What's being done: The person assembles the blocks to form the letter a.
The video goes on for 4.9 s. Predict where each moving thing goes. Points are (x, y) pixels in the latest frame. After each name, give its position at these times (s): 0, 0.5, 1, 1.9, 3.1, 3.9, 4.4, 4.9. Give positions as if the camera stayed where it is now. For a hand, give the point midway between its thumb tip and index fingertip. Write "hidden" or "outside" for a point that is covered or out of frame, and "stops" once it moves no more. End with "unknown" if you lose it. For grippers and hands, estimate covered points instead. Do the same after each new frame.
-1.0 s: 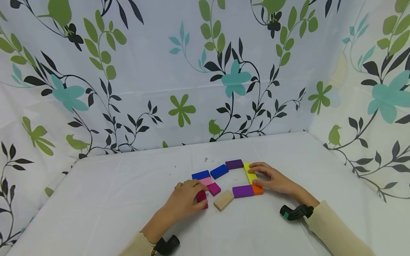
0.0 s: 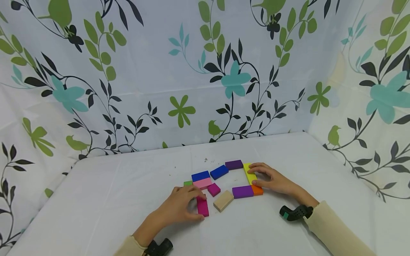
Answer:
long magenta block: (203, 207) (203, 211) (206, 216) (216, 227) (220, 224) stops
left hand: (202, 208) (202, 213) (206, 219) (216, 228) (215, 219) (190, 196) (183, 196) (179, 197)

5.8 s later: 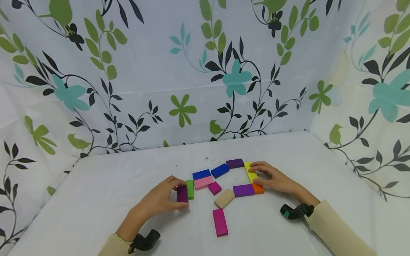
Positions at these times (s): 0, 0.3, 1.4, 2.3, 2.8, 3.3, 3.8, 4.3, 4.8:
dark purple block: (183, 194) (190, 190) (223, 191) (251, 200) (260, 207) (259, 212) (260, 209) (262, 209) (265, 207)
left hand: (185, 195) (192, 191) (226, 191) (254, 201) (261, 209) (259, 214) (255, 211) (256, 209) (259, 206)

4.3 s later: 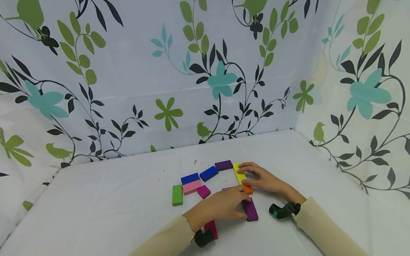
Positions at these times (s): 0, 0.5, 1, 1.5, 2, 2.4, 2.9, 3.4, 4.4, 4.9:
dark purple block: (250, 210) (253, 208) (255, 208) (257, 206) (256, 206) (256, 206) (256, 206) (258, 206) (258, 206) (256, 204)
left hand: (245, 210) (247, 207) (249, 207) (250, 206) (249, 205) (248, 207) (249, 206) (255, 209) (251, 209) (245, 206)

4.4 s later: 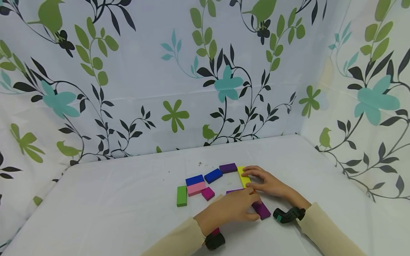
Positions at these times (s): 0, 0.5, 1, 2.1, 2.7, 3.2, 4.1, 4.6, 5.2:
light pink block: (197, 188) (197, 188) (197, 188) (197, 188) (197, 188) (196, 188) (199, 186) (203, 188) (212, 196)
left hand: (255, 212) (249, 209) (238, 202) (202, 187) (197, 190) (194, 189) (197, 187) (200, 189) (210, 198)

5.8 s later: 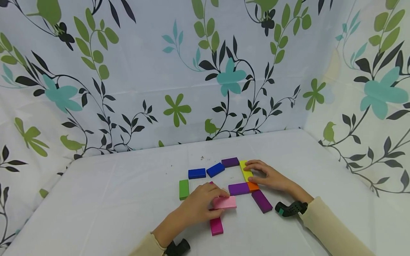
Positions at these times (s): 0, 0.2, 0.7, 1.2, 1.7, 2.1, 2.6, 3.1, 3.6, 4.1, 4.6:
light pink block: (225, 203) (227, 206) (234, 220) (236, 231) (237, 234) stops
left hand: (223, 204) (225, 207) (231, 221) (234, 231) (234, 235) (234, 237) (233, 232) (224, 217) (206, 197) (190, 186) (186, 188)

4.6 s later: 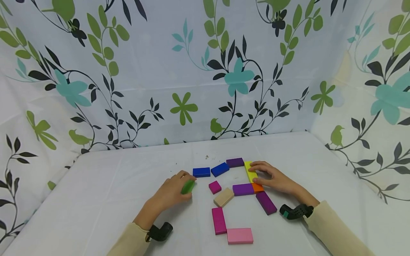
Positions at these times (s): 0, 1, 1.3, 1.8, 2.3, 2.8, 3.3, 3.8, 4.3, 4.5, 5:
green block: (188, 187) (191, 187) (194, 187) (204, 190) (217, 192) (232, 194) (246, 199) (256, 206) (264, 212) (265, 216) (265, 220)
left hand: (191, 186) (190, 187) (194, 186) (204, 187) (216, 188) (230, 191) (243, 197) (253, 205) (261, 213) (263, 218) (263, 223)

